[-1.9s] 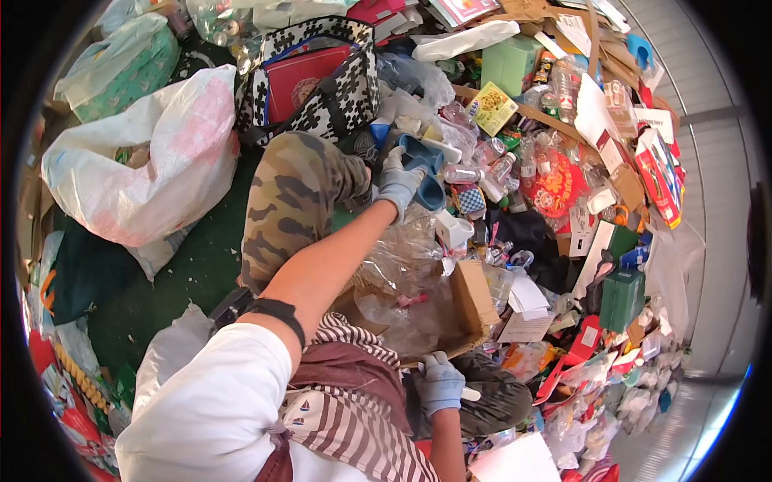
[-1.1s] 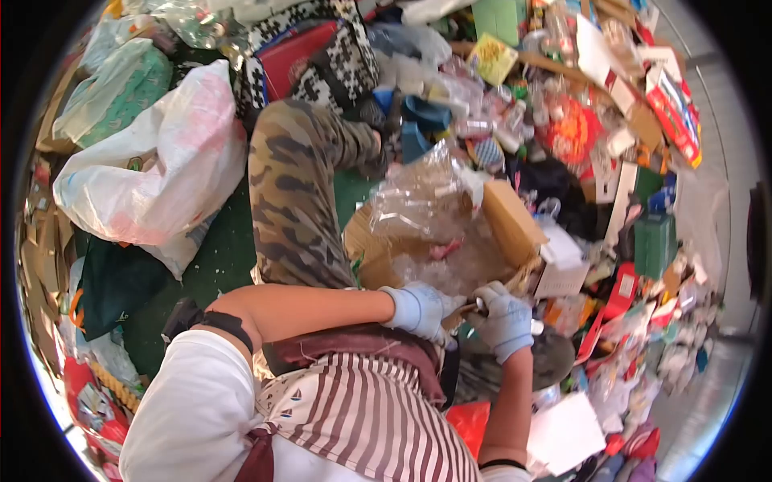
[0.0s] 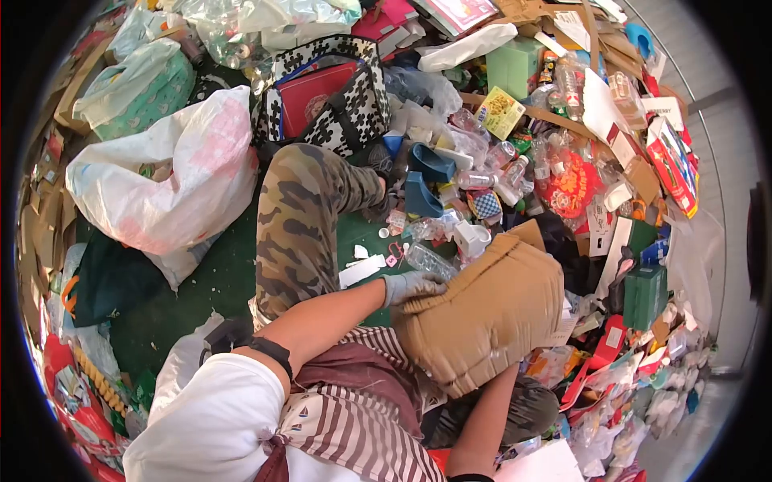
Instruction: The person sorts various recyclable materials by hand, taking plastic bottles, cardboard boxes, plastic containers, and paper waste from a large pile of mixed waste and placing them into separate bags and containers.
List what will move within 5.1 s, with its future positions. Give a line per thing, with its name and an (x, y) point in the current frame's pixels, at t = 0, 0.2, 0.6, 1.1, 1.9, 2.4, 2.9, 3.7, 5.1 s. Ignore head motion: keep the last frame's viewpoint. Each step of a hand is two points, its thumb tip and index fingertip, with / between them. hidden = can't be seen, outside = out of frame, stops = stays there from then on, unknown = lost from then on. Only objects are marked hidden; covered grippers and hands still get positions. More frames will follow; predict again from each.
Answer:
brown cardboard box: (480, 313) (468, 294) (444, 298) (437, 307) (441, 315) (440, 315) (436, 314) (423, 297) (435, 286)
pale-handled knife: hidden hidden hidden (440, 386) (469, 306) (472, 302) (445, 318) (461, 356) (510, 341)
left hand: (445, 293)/(446, 288) (449, 273)/(453, 259) (443, 304)/(438, 257) (426, 305)/(419, 278) (428, 317)/(422, 284) (426, 319)/(422, 287) (420, 324)/(416, 294) (400, 282)/(394, 263) (442, 391)/(436, 384)
right hand: (536, 306)/(524, 295) (514, 308)/(500, 295) (486, 312)/(482, 307) (466, 340)/(455, 327) (461, 325)/(477, 306) (465, 320)/(480, 300) (440, 331)/(451, 312) (463, 375)/(466, 356) (523, 354)/(523, 350)

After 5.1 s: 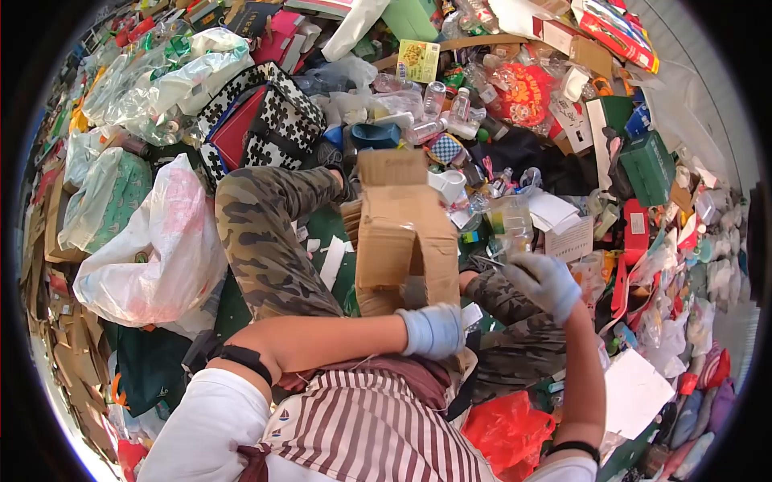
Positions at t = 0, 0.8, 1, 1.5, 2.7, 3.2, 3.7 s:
brown cardboard box: (402, 241) (408, 245) (434, 270) (461, 272) (425, 256) (389, 260) (404, 252)
pale-handled knife: (492, 263) hidden hidden hidden (547, 265) hidden hidden
left hand: (453, 343)/(445, 338) (464, 373)/(467, 367) (454, 374)/(452, 367) (459, 281)/(468, 222) (386, 237)/(392, 230) (372, 231)/(349, 214) (408, 222)/(411, 193)
right hand: (512, 272)/(513, 267) (433, 242)/(454, 221) (472, 288)/(486, 272) (486, 299)/(504, 292) (546, 235)/(538, 244) (410, 277)/(414, 275) (396, 312)/(429, 274)

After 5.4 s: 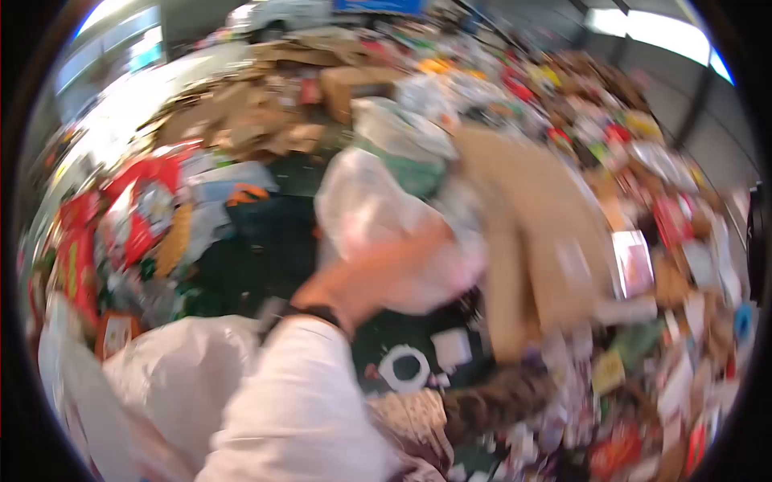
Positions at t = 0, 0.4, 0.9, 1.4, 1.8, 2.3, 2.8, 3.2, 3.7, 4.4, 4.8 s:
white plastic holder: (525, 451) (525, 451) (525, 451) (525, 451) (511, 452) (505, 456) (505, 456) (507, 454) (504, 456) (505, 458) (530, 420)
green drink can: (434, 435) (434, 435) (434, 435) (434, 435) (434, 435) (434, 435) (488, 406) (486, 400) stops
left hand: (500, 188)/(510, 201) (434, 175)/(446, 182) (485, 364)/(481, 368) (553, 346)/(546, 350) (548, 376)/(549, 375) (512, 358)/(513, 357) (516, 360)/(517, 359) (520, 360)/(521, 358) (500, 378)/(501, 377) (527, 370)/(526, 367) (553, 396)/(563, 393)
right hand: (593, 477)/(599, 474) outside (494, 432)/(496, 424) (553, 457)/(555, 463) (511, 452)/(511, 464) (509, 458)/(507, 466) (507, 460)/(509, 465) (510, 457)/(512, 464) (505, 460)/(508, 467) (505, 461)/(502, 454) (533, 426)/(527, 424)

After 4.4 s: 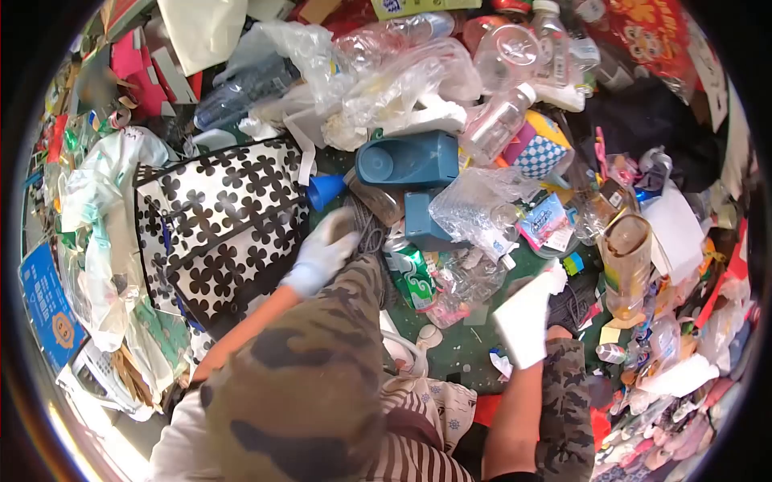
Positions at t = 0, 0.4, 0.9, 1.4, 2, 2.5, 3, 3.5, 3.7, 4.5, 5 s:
blue plastic holder: (408, 159) (438, 154) (416, 169) (708, 325) (657, 202) (621, 112) (664, 365) outside outside hidden hidden
blue plastic holder: (427, 219) (427, 219) (458, 255) (640, 373) outside outside outside outside outside outside hidden
white plastic holder: (526, 318) (475, 250) (501, 305) (604, 434) outside hidden hidden hidden hidden hidden hidden
left hand: (354, 237)/(350, 216) (435, 176)/(437, 126) (395, 171)/(395, 155) (689, 412)/(717, 327) (610, 211)/(612, 219) (584, 109)/(583, 118) (657, 370)/(669, 356) outside outside outside unknown
right hand: (536, 292)/(521, 285) (492, 249)/(484, 233) (498, 274)/(487, 256) (620, 421)/(634, 381) outside outside outside outside outside outside outside

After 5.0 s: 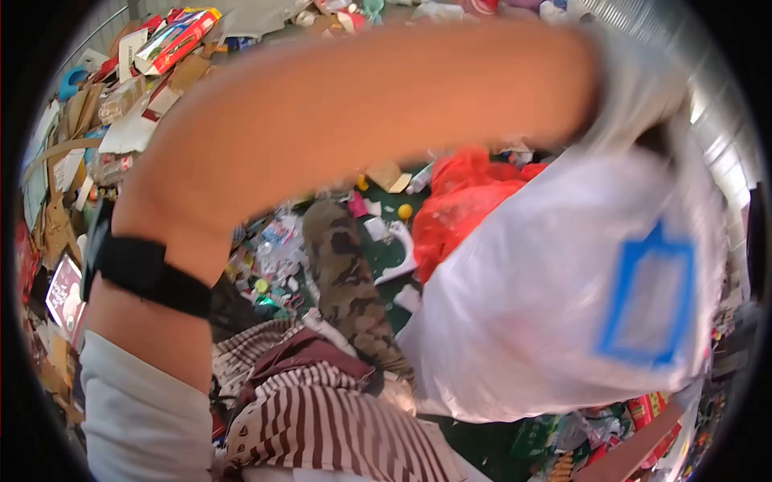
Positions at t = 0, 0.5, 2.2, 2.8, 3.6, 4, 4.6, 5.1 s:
white sack with blue tag: (567, 283) (543, 297) hidden hidden hidden hidden hidden hidden
translucent white plastic bag: hidden hidden (183, 276) (176, 310) (184, 280) (192, 290) (196, 284) (224, 221)
yellow and white paper piece: hidden hidden hidden (189, 339) (217, 308) (224, 304) (232, 300) (194, 263)
left hand: (690, 112)/(680, 113) (552, 159)/(543, 152) (178, 288)/(177, 289) (159, 329)/(164, 318) (162, 304)/(167, 299) (202, 284)/(205, 283) (189, 274)/(205, 272) (156, 287)/(144, 292)
right hand: (705, 363)/(702, 352) (703, 321)/(713, 312) (260, 215)/(259, 215) (167, 247)/(169, 250) (201, 258)/(207, 265) (208, 265)/(213, 269) (213, 262)/(210, 274) (247, 218)/(239, 229)

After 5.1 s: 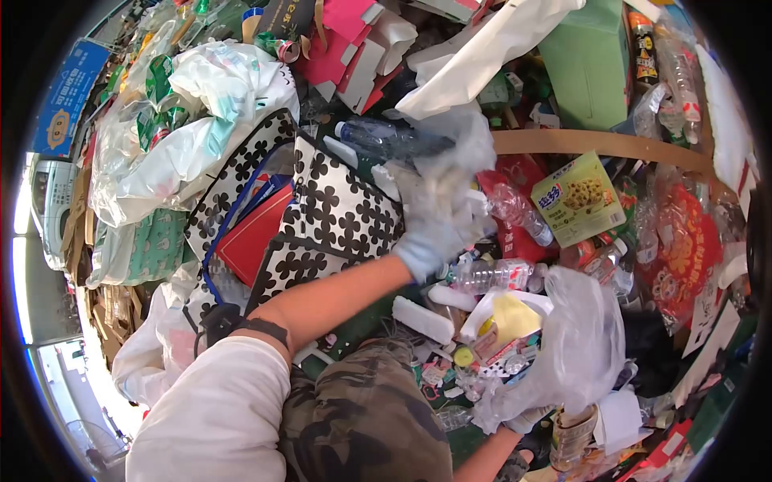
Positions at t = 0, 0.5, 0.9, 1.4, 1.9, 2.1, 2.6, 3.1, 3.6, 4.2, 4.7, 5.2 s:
translucent white plastic bag: (573, 343) (565, 338) (424, 197) hidden hidden hidden hidden hidden hidden hidden hidden hidden
clear plastic bottle: (454, 417) (445, 425) (438, 430) (431, 436) (490, 412) (518, 401) stops
clear plastic wrapper: (509, 417) (509, 417) (509, 417) (509, 417) (509, 417) (509, 417) (551, 381) (515, 369) (515, 369) hidden hidden hidden
crumpled clear plastic and paper scraps: hidden hidden hidden (438, 286) (438, 286) (438, 286) (446, 286) (486, 316) (445, 305) (437, 303) (443, 309) (462, 307)
dark navy cloth: (632, 339) (632, 339) (632, 339) (632, 339) (632, 339) (632, 339) (632, 339) (632, 339) (632, 339) (632, 339) (599, 356) (590, 431)
pink and blue packet: (530, 380) (530, 380) (530, 380) (530, 380) (530, 380) (530, 380) (530, 380) (530, 380) (539, 371) (504, 369) (504, 369) hidden
left hand: (484, 213)/(473, 181) (527, 365)/(545, 320) (338, 260)/(350, 254) (307, 280)/(314, 268) (250, 223)/(261, 193) (458, 361)/(499, 310) (432, 286)/(447, 266) (466, 332)/(488, 298) (455, 290)/(454, 268) (444, 289)/(440, 267) (453, 293)/(454, 276) (470, 293)/(467, 265)
right hand: (553, 401)/(548, 373) (546, 390)/(541, 370) (531, 432)/(541, 406) (438, 429)/(434, 429) (450, 398)/(458, 397) (467, 385)/(479, 377) (550, 400)/(557, 400) (480, 332)/(484, 320) (535, 375)/(553, 377) (579, 351)/(601, 349) (542, 394)/(556, 390) outside

